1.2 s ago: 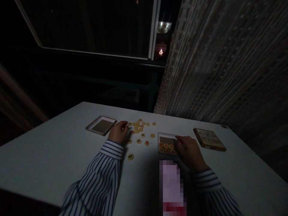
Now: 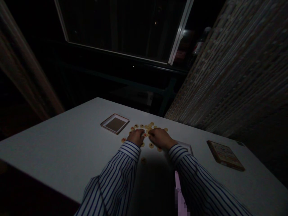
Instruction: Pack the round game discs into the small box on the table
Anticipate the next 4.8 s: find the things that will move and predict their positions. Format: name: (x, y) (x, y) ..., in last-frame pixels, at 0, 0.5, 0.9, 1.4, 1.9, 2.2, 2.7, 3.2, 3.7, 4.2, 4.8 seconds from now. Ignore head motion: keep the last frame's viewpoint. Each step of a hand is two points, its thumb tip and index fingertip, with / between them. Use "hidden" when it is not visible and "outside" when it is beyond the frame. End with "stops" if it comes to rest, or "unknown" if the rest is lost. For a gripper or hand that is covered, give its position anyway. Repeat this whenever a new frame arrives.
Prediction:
round wooden game disc with red character: (145, 134) (145, 134) (146, 133) (149, 131) (153, 133) (157, 134) (176, 138) (185, 150) (188, 158) (188, 159) (185, 154)
left hand: (144, 136)/(145, 132) (141, 136)/(144, 131) (142, 133)/(145, 128) (150, 131)/(149, 129) (155, 133)/(153, 130) (159, 137)/(157, 131) (182, 142)/(176, 134) (188, 153)/(185, 145) (190, 159)/(190, 155) (192, 161)/(187, 156) (187, 155)/(183, 150)
right hand: (151, 136)/(151, 137) (146, 136)/(148, 136) (146, 134)/(148, 133) (149, 134)/(150, 131) (161, 140)/(161, 132) (173, 148)/(171, 140) (188, 155)/(185, 147) (192, 158)/(188, 151) (188, 159)/(187, 156) (192, 158)/(190, 159) (191, 159)/(187, 153)

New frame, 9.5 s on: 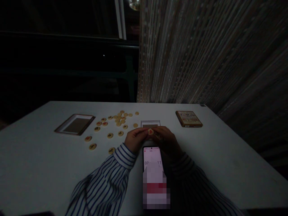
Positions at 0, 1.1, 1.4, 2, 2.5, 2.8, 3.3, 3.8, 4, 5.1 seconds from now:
round wooden game disc with red character: (151, 132) (161, 127) (160, 130) (159, 130) stops
left hand: (149, 132)/(149, 129) (142, 130)/(142, 127) (142, 131)/(142, 128) stops
right hand: (151, 135)/(149, 130) (162, 128)/(161, 125) (160, 131)/(159, 128) (159, 132)/(158, 128) (159, 131)/(158, 128) (160, 131)/(158, 128) (160, 131)/(158, 129) stops

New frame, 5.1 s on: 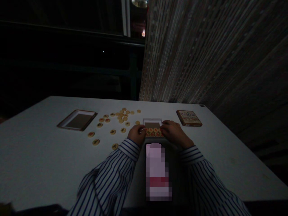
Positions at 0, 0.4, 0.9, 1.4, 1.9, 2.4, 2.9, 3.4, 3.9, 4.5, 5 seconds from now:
round wooden game disc with red character: hidden hidden hidden hidden (133, 131) (132, 131) (132, 131) (132, 131) (134, 125) (141, 126) (144, 128)
left hand: (144, 130)/(145, 127) (144, 130)/(145, 127) (144, 130)/(144, 127) (145, 128)/(146, 125) (130, 118)/(130, 116) (133, 130)/(132, 125) (133, 132)/(132, 130) (133, 132)/(132, 130) (135, 127)/(134, 123) (143, 128)/(141, 124) (148, 131)/(144, 128)
right hand: (162, 130)/(160, 128) (162, 129)/(160, 127) (166, 127)/(163, 125) (165, 127)/(162, 125) (166, 127)/(163, 125) (153, 125)/(150, 122) (156, 129)/(153, 126) stops

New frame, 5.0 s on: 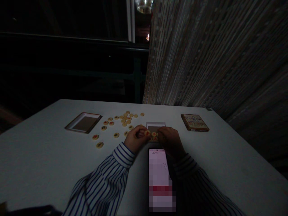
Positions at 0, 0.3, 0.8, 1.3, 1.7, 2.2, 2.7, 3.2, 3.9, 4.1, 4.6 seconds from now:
round wooden game disc with red character: (147, 133) (147, 133) (149, 134) (151, 135) (154, 135) (162, 130) (163, 129) (169, 127) (163, 128) stops
left hand: (151, 136)/(147, 132) (151, 135)/(147, 132) (152, 135)/(149, 133) (152, 134)/(151, 133) (154, 134)/(154, 131) (160, 128)/(159, 127) (154, 128)/(154, 127) (146, 129)/(147, 127) (145, 129)/(147, 127) (145, 129)/(147, 127) (146, 131)/(147, 128)
right hand: (159, 134)/(157, 132) (159, 134)/(156, 133) (156, 135)/(155, 136) (153, 139)/(153, 139) (156, 138)/(154, 135) (162, 133)/(160, 128) (163, 132)/(163, 127) (170, 130)/(168, 124) (164, 129)/(162, 128) stops

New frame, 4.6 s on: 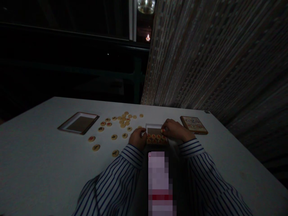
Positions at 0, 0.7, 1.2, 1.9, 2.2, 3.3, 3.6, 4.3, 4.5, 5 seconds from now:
right hand: (163, 131)/(162, 130) (163, 132)/(162, 131) (165, 131)/(163, 130) (165, 132)/(162, 131) (165, 132)/(162, 131) (165, 132)/(162, 131) (165, 132)/(163, 131) (166, 127)/(163, 124) (166, 127)/(164, 123) (168, 136)/(166, 129)

